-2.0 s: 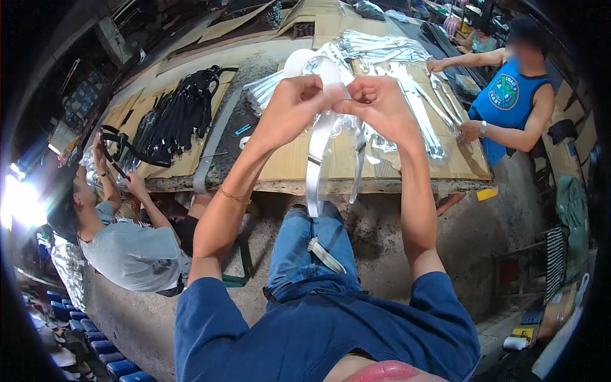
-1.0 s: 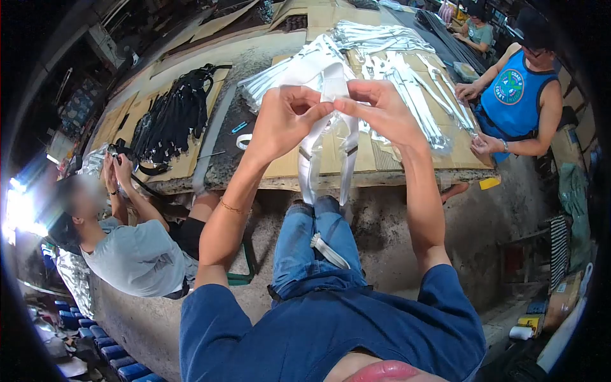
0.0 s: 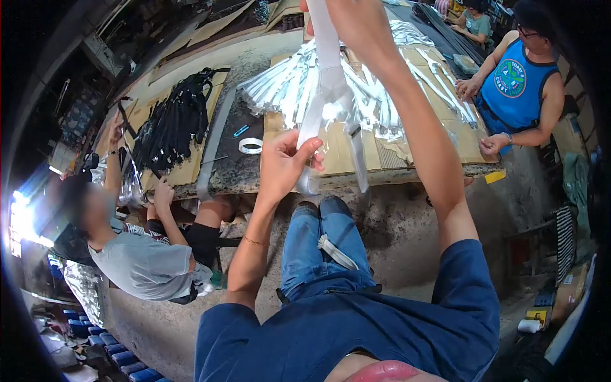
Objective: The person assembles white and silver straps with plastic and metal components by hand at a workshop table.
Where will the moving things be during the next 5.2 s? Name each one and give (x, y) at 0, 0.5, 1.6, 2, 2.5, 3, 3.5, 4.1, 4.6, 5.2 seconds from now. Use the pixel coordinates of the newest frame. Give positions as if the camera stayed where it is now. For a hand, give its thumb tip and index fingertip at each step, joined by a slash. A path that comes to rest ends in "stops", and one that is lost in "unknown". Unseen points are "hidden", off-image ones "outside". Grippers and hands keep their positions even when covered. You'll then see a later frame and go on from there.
white Y-shaped suspender strap: (329, 86) (315, 60) (299, 101) (293, 145) stops
roll of clear tape: (251, 146) (251, 146) (251, 146) (253, 142) (246, 144) (296, 251) (303, 227) (296, 228) hidden hidden
left hand: (320, 141)/(320, 142) (310, 194)/(313, 196) (265, 183)/(267, 186) (256, 133)/(251, 127) (245, 147)/(242, 145) (303, 251)/(298, 249) (312, 230)/(315, 225) (311, 231)/(313, 228) (310, 219)/(310, 219) (309, 211)/(308, 212)
right hand: outside/(328, 7) outside (306, 98)/(310, 87) (271, 142)/(267, 133) (264, 143)/(263, 140) (316, 249)/(315, 247) (323, 228)/(324, 226) (322, 229)/(320, 225) (321, 219)/(321, 219) (319, 211)/(319, 211)

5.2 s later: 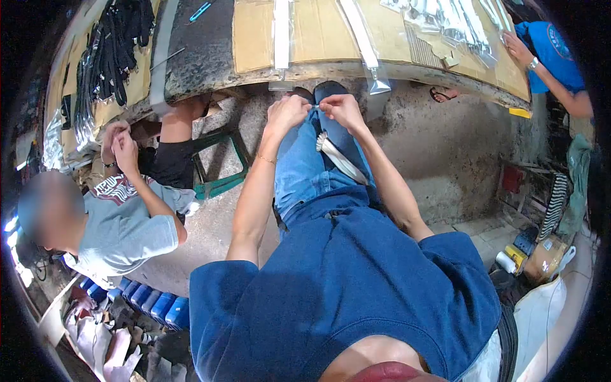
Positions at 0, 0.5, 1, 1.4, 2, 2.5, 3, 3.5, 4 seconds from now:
roll of clear tape: hidden hidden (246, 81) (209, 35) (216, 31) (222, 28) (218, 22) (219, 20) (216, 16)
left hand: (308, 107)/(306, 107) (299, 109)/(296, 110) (256, 78)/(236, 72) (243, 23)/(231, 22) (234, 40)/(221, 33) (228, 36)/(216, 32) (230, 24)/(217, 21) (233, 20)/(220, 14) (232, 9)/(228, 12)
right hand: (321, 106)/(321, 106) (326, 109)/(328, 99) (273, 68)/(276, 43) (256, 11)/outside (247, 19)/(240, 6) (234, 18)/(229, 4) (235, 13)/outside (232, 12)/outside (237, 6)/outside

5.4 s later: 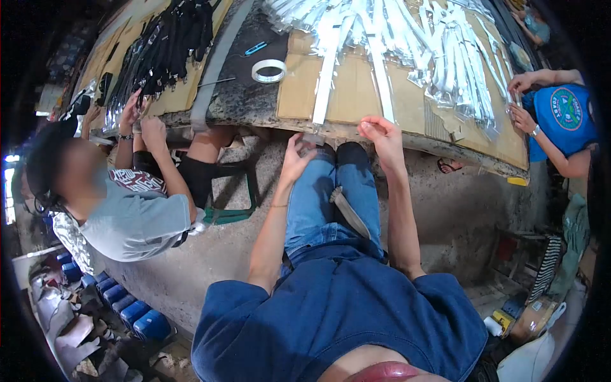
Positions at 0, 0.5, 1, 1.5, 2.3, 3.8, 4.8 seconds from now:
left hand: (313, 152)/(299, 133) (316, 162)/(304, 141) (310, 161)/(297, 135) (323, 105)/(324, 109) (320, 113)/(321, 105) (322, 113)/(321, 104) (292, 93)/(291, 84)
right hand: (365, 124)/(363, 118) (365, 130)/(361, 123) (349, 141)/(349, 126) (335, 109)/(336, 90) (339, 72)/(337, 69) (325, 89)/(320, 85) (323, 80)/(316, 72)

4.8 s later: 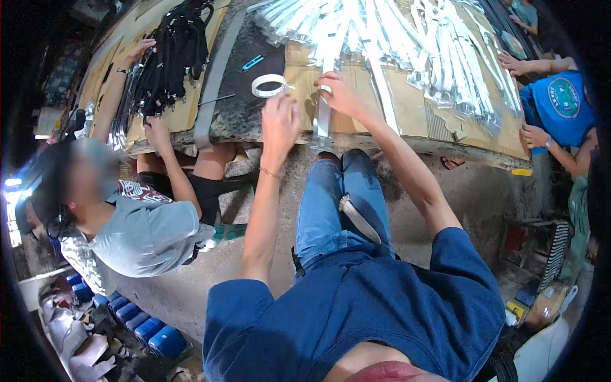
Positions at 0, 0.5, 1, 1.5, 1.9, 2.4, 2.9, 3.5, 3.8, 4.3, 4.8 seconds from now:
roll of clear tape: (268, 86) (270, 85) (323, 221) (330, 164) hidden hidden hidden hidden (319, 169) (311, 172) (299, 139)
left hand: (295, 107)/(293, 98) (281, 87)/(273, 83) (334, 228)/(326, 222) (343, 171)/(333, 170) (342, 168)/(332, 169) (341, 167)/(341, 165) (339, 167)/(337, 167) (319, 164)/(318, 165) (318, 167)/(320, 167) (313, 169)/(316, 165) (301, 139)/(293, 149)
right hand: (324, 92)/(316, 84) (293, 84)/(292, 84) (344, 226)/(342, 222) (346, 174)/(346, 174) (347, 171)/(346, 174) (347, 173)/(344, 175) (344, 171)/(342, 172) (351, 167)/(352, 162) (326, 172)/(336, 149) (322, 167)/(328, 148) (317, 133)/(328, 117)

